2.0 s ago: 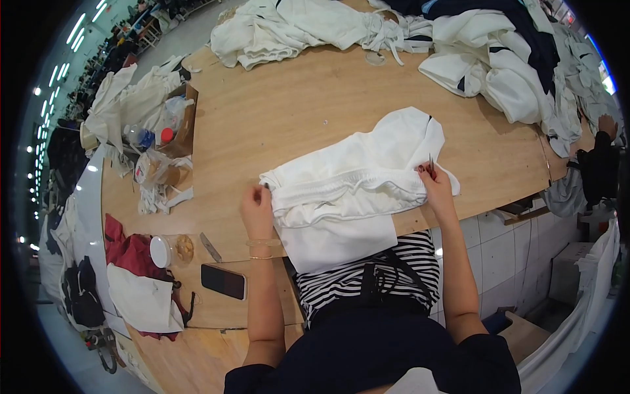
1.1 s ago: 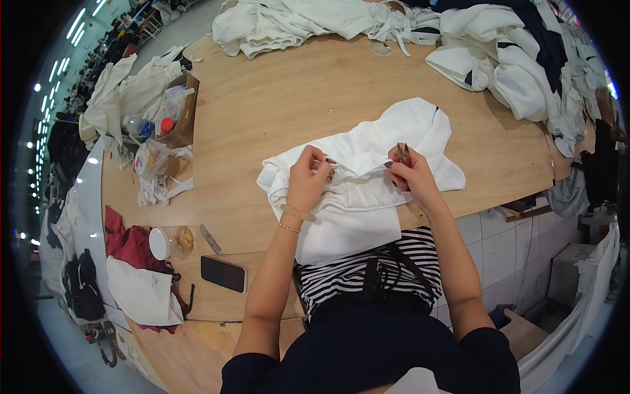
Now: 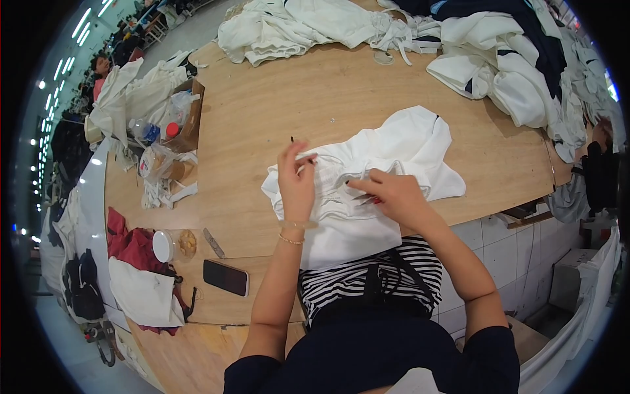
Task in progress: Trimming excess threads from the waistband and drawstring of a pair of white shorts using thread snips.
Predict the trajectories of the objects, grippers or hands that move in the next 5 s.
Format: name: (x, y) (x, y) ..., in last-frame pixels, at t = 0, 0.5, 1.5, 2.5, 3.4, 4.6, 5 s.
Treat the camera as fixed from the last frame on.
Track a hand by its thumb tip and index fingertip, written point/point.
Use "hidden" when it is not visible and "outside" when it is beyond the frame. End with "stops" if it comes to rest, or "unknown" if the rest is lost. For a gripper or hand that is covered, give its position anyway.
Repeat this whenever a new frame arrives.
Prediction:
white drawstring shorts: (354, 189) (360, 188) (367, 186) stops
red-handled thread snips: (427, 154) (434, 155) (411, 162) (389, 186) (417, 189) (394, 151) (390, 152)
left hand: (309, 163)/(307, 148) (351, 190)/(358, 182) (367, 171)/(362, 168) (363, 160)/(361, 155) (372, 169)/(373, 161) (367, 164)/(366, 160) (366, 164)/(364, 161)
right hand: (373, 195)/(360, 183) (417, 166)/(423, 170) (402, 173)/(410, 169) (389, 192)/(396, 190) (408, 193)/(420, 191) (401, 153)/(399, 146) (397, 152)/(396, 147)

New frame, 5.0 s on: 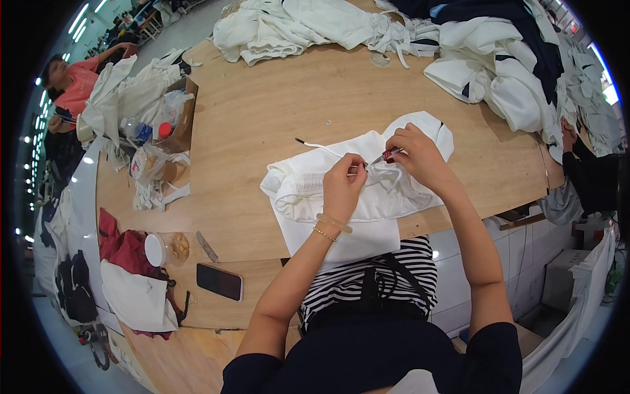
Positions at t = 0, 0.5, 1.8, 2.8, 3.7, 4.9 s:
white drawstring shorts: (362, 193) (358, 192) (369, 184) (365, 189) (363, 179) (380, 203)
red-handled thread snips: (388, 156) (452, 142) (434, 168) (416, 213) (437, 195) (448, 162)
left hand: (363, 167)/(361, 164) (281, 145)/(277, 138) (375, 184)/(374, 171) (304, 210)/(305, 200) (406, 216)/(411, 197) (396, 162)/(401, 164)
right hand: (395, 156)/(393, 151) (447, 153)/(444, 151) (427, 172)/(422, 175) (411, 213)/(412, 207) (426, 196)/(427, 185) (440, 167)/(446, 158)

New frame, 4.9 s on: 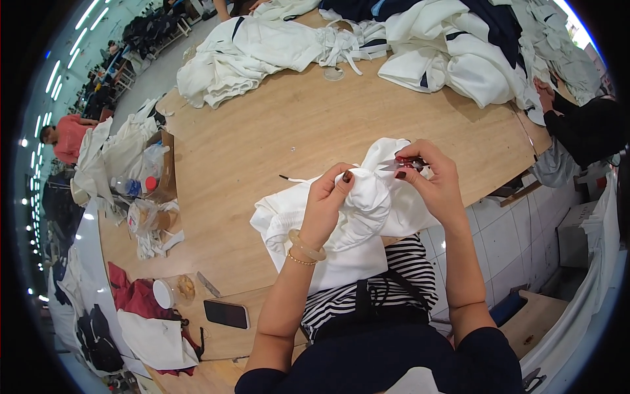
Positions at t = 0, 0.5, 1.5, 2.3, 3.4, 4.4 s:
white drawstring shorts: (352, 217) (352, 218) (338, 216) (341, 214) (357, 221) (356, 217)
red-handled thread snips: (406, 164) (387, 172) (446, 169) (394, 163) (318, 189) (319, 173)
left hand: (353, 176)/(360, 176) (354, 179)/(361, 178) (234, 228)/(231, 214) (241, 205)/(238, 192) (277, 216)/(273, 205) (273, 224)/(278, 205)
right hand: (398, 171)/(402, 160) (385, 182)/(389, 169) (433, 171)/(433, 171) (390, 168)/(390, 154) (305, 200)/(308, 189) (313, 182)/(310, 171)

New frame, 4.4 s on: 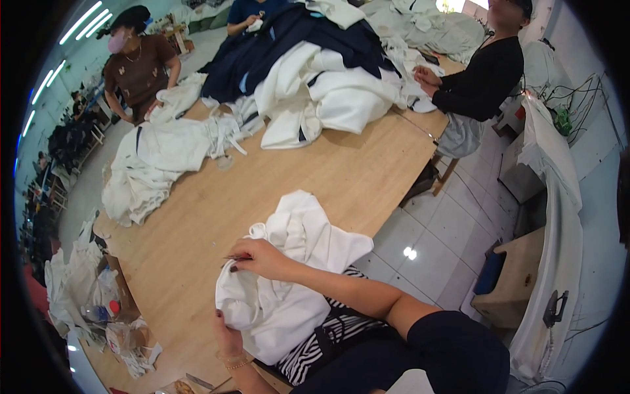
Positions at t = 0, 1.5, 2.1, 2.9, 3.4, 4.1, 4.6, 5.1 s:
white drawstring shorts: (285, 281) (290, 264) (292, 266) (289, 268) (281, 272) (269, 280) (278, 275) (281, 272)
red-handled thread snips: (239, 257) (241, 280) (241, 279) (243, 278) (272, 245) (303, 211) (298, 203) (299, 231)
left hand: (222, 312)/(220, 295) (234, 300)/(226, 285) (226, 299)/(232, 294) (224, 298)/(227, 294) (223, 293)/(215, 281) (228, 298)/(211, 286) (240, 236)/(233, 226) (250, 253)/(239, 252)
right hand: (238, 266)/(231, 258) (233, 287)/(236, 281) (238, 286)/(238, 277) (242, 282)/(237, 274) (264, 255)/(255, 246) (289, 224)/(283, 221) (283, 214)/(277, 212) (290, 239)/(287, 236)

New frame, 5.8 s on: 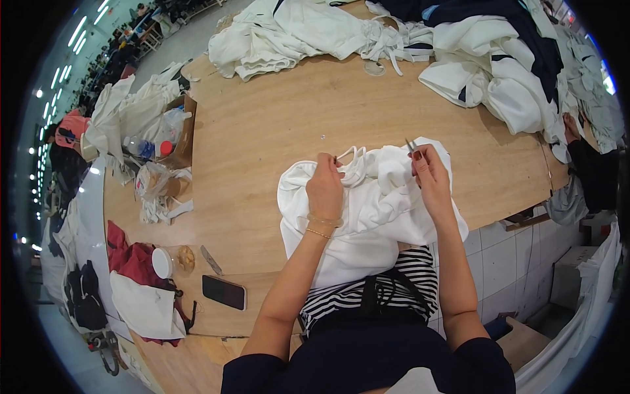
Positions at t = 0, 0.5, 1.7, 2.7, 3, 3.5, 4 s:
white drawstring shorts: (366, 209) (366, 208) (356, 203) (368, 93) (353, 92) (382, 68) (387, 65)
red-handled thread snips: (413, 153) (484, 178) (425, 167) (443, 157) (450, 152) (514, 9) hidden
left hand: (330, 161)/(330, 162) (244, 195)/(242, 185) (272, 170)/(266, 164) outside outside (222, 17)/outside (304, 14)/(303, 5)
right hand: (413, 157)/(414, 162) (469, 176)/(465, 178) (410, 167)/(414, 175) (442, 156)/(404, 127) (421, 157)/(413, 107) (501, 21)/(509, 21) unknown

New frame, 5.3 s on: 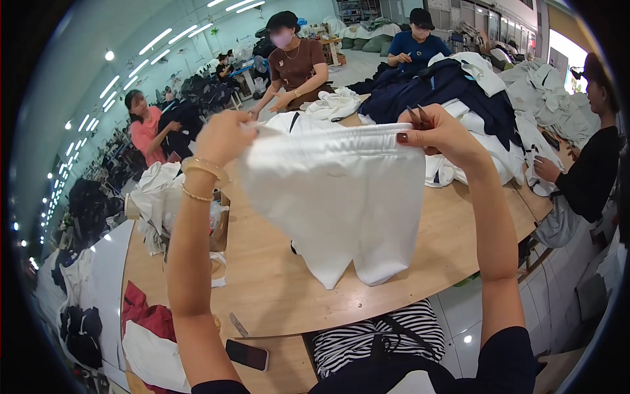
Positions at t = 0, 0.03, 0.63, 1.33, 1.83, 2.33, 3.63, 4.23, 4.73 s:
white drawstring shorts: (340, 197) (346, 198) (380, 245) (361, 241) (358, 262) (350, 263) (354, 259) (333, 133) (339, 166)
red-handled thread snips: (420, 120) (421, 120) (429, 189) (430, 237) (427, 237) (392, 239) (405, 222) (372, 187) (476, 73)
left hand: (247, 128)/(247, 121) (262, 131)/(262, 124) (373, 220)/(379, 213) (301, 226)/(299, 205) (363, 242)/(363, 232) (363, 248)/(362, 235) (357, 232)/(355, 220) (315, 36)/(315, 8) (213, 119)/(210, 126)
right hand: (398, 139)/(408, 142) (397, 139)/(405, 142) (369, 191)/(368, 190) (422, 238)/(419, 225) (421, 243)/(425, 232) (389, 244)/(393, 232) (397, 229)/(400, 221) (363, 183)/(351, 175) (453, 90)/(456, 92)

